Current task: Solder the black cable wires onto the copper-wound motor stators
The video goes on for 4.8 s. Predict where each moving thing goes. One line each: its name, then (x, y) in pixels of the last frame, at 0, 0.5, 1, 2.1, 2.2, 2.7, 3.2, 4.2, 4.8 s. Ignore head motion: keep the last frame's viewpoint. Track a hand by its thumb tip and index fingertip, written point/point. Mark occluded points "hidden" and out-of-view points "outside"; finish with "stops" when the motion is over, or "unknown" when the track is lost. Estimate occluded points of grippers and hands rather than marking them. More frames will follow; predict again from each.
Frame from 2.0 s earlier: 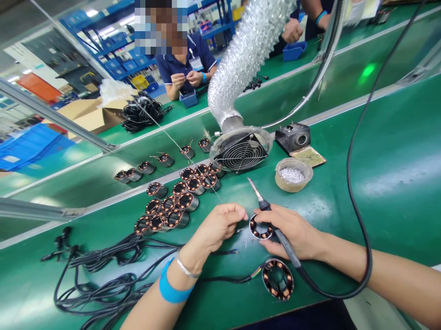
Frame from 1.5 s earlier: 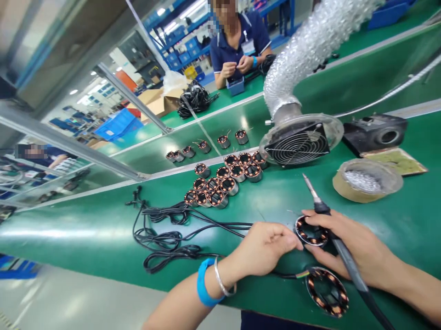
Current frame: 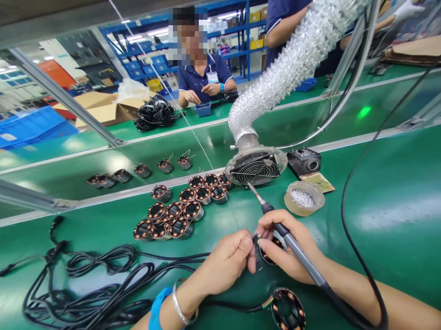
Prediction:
soldering iron: (289, 240) (287, 242) (281, 258) (288, 245) (287, 246) (284, 252) (312, 259) (314, 258) (311, 276)
black power cable: (114, 291) (117, 285) (114, 291) (126, 283) (127, 283) (125, 284) (120, 290) (125, 284) (125, 285)
thin solder wire: (200, 147) (194, 155) (206, 149) (191, 154) (191, 155) (186, 154) (186, 149) (191, 151) (190, 152)
left hand: (253, 236)/(253, 260) (255, 242)/(257, 254) (247, 229)/(245, 245) (253, 235)/(248, 249) (253, 235)/(247, 250) (250, 235)/(246, 248) (243, 234)/(243, 242) (246, 231)/(246, 242) (247, 232)/(246, 243)
right hand: (263, 240)/(261, 225) (260, 242)/(257, 229) (252, 248)/(253, 238) (263, 233)/(255, 231) (262, 233)/(254, 232) (259, 237)/(251, 238) (290, 245)/(276, 227) (286, 247)/(276, 241) (287, 262)/(271, 251)

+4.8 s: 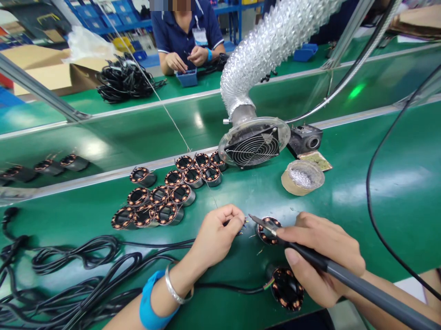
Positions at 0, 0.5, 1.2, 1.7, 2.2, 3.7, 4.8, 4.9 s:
soldering iron: (324, 263) (324, 261) (328, 263) (329, 262) (313, 246) (286, 239) (344, 242) (344, 243)
thin solder wire: (172, 124) (172, 122) (173, 124) (173, 125) (170, 124) (161, 130) (164, 133) (165, 134)
left hand: (244, 216)/(242, 226) (244, 216)/(242, 227) (244, 215)/(243, 226) (243, 216)/(243, 225) (247, 217)/(243, 227) (252, 225)/(245, 233) stops
right hand: (292, 247)/(277, 238) (292, 245)/(278, 238) (294, 247)/(279, 238) (295, 245)/(282, 233) (283, 226)/(274, 215) (264, 228)/(256, 220) (307, 235)/(299, 230) (307, 237)/(299, 231)

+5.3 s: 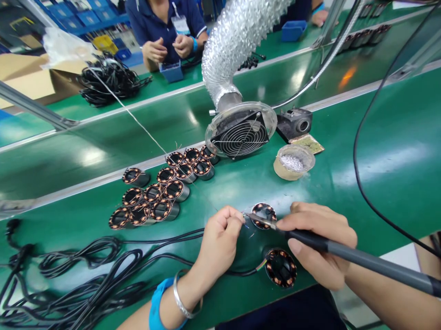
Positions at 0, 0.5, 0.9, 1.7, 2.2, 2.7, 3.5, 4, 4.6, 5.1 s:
soldering iron: (327, 246) (339, 251) (339, 248) (324, 247) (328, 249) (336, 247) (329, 241) (287, 241) (286, 239) (284, 245)
black power cable: (103, 281) (105, 280) (106, 279) (100, 284) (102, 283) (104, 281) (105, 280) (102, 287) (106, 286) (99, 292)
thin solder wire: (145, 128) (145, 130) (146, 132) (145, 122) (144, 127) (146, 129) (143, 129) (158, 114) (153, 118) (134, 118)
left hand: (242, 215)/(240, 226) (241, 213)/(241, 224) (241, 214)/(240, 224) (236, 212)/(238, 227) (238, 213)/(239, 228) (239, 214)/(239, 229) (240, 213)/(240, 227) (245, 217)/(245, 234) (246, 221)/(246, 234) (246, 210)/(243, 229)
right hand: (293, 238)/(277, 231) (304, 244)/(287, 232) (301, 241)/(288, 226) (293, 237)/(272, 218) (299, 248)/(273, 236) (305, 244)/(280, 230) (299, 233)/(282, 208) (261, 219)/(248, 224) (259, 217)/(248, 217) (265, 231)/(250, 225)

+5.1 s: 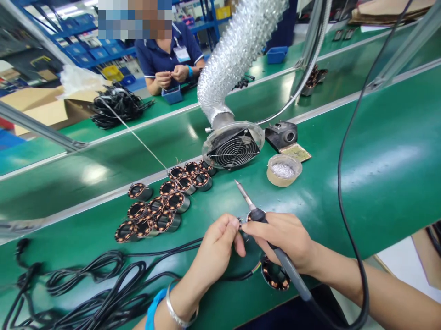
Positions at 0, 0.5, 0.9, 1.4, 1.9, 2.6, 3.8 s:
soldering iron: (274, 246) (273, 246) (273, 237) (284, 238) (326, 237) (316, 262) (326, 246)
black power cable: (110, 295) (110, 296) (112, 294) (115, 292) (116, 290) stops
right hand: (258, 234)/(244, 229) (254, 227)/(242, 229) (253, 234)/(247, 219) (262, 223)/(254, 218) (293, 230)/(283, 224) (286, 249)/(271, 240) (291, 233)/(279, 219)

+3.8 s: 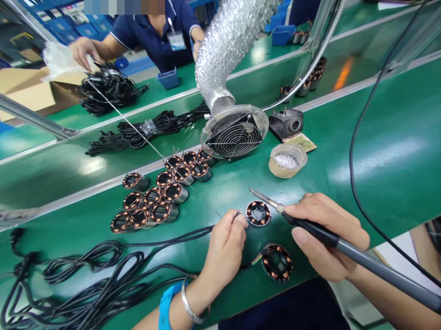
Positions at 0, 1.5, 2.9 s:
soldering iron: (338, 242) (276, 218) (268, 212)
black power cable: (112, 281) (117, 274) (108, 276)
thin solder wire: (139, 133) (150, 122) (151, 114)
left hand: (242, 213)/(245, 230) (244, 214)/(239, 222) (237, 208)/(240, 215)
right hand: (297, 226)/(285, 212) (256, 213)/(247, 208) (249, 210)/(239, 201)

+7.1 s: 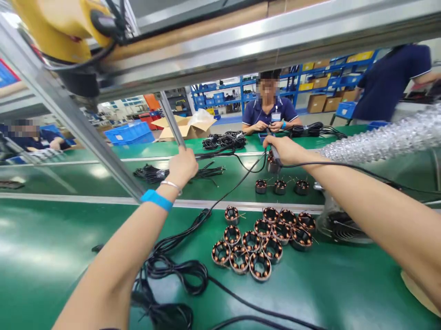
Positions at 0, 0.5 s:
soldering iron: (276, 149) (271, 159)
black power cable: (203, 158) (219, 210)
black power cable: (200, 172) (216, 223)
left hand: (189, 161)/(187, 156) (214, 230)/(207, 220)

